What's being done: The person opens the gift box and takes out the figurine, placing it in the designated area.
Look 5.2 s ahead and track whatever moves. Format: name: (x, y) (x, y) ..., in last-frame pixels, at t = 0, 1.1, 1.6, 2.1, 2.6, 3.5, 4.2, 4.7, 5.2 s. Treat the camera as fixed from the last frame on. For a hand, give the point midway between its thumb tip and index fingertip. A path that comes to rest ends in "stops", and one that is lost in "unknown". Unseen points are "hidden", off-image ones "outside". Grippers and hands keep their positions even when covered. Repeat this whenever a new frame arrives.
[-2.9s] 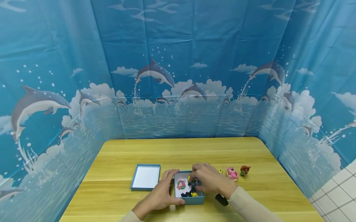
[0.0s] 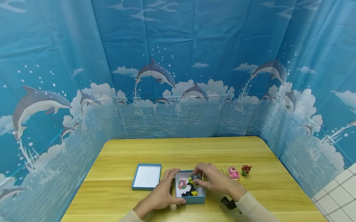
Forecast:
gray cat figurine: (196, 178) (201, 175) (203, 175) (206, 176) (208, 178) (209, 182) stops
right hand: (198, 179) (203, 173) (207, 173) (210, 175) (213, 177) (213, 182) stops

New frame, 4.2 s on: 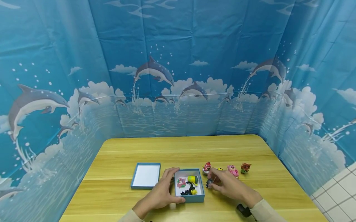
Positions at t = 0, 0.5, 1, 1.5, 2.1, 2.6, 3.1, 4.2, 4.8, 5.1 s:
right hand: (213, 183) (213, 183) (213, 183) (214, 182) (208, 177) (193, 190) (191, 192) stops

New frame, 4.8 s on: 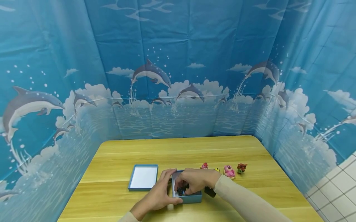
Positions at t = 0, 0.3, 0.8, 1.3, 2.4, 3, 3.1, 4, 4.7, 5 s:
black and yellow spiky figurine: (183, 189) (183, 189) (182, 187) (182, 186) (185, 182) (188, 181) (189, 180) (197, 179) (209, 174) (216, 176)
right hand: (186, 193) (185, 193) (185, 191) (184, 190) (186, 182) (190, 182) (190, 181) (199, 179) (212, 175) (218, 176)

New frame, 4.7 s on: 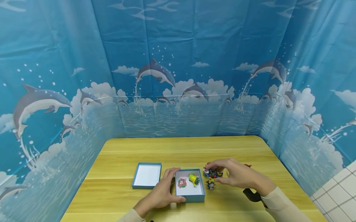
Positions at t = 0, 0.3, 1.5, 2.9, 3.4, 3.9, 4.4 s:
black and yellow spiky figurine: (212, 174) (219, 176) (224, 184) stops
right hand: (215, 175) (222, 176) (228, 184) (226, 182) (227, 180) (225, 175) (213, 175)

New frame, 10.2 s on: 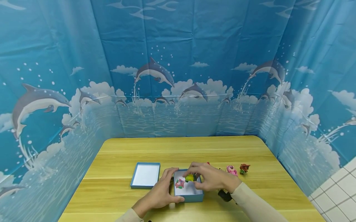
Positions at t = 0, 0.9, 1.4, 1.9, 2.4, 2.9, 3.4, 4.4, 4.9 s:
yellow and green figurine: (191, 178) (193, 176) (195, 176) (198, 175) (202, 173) (204, 171) (207, 172) (214, 171) (218, 171)
right hand: (194, 180) (193, 180) (194, 179) (197, 176) (202, 174) (205, 171) (209, 172) (217, 171) (220, 171)

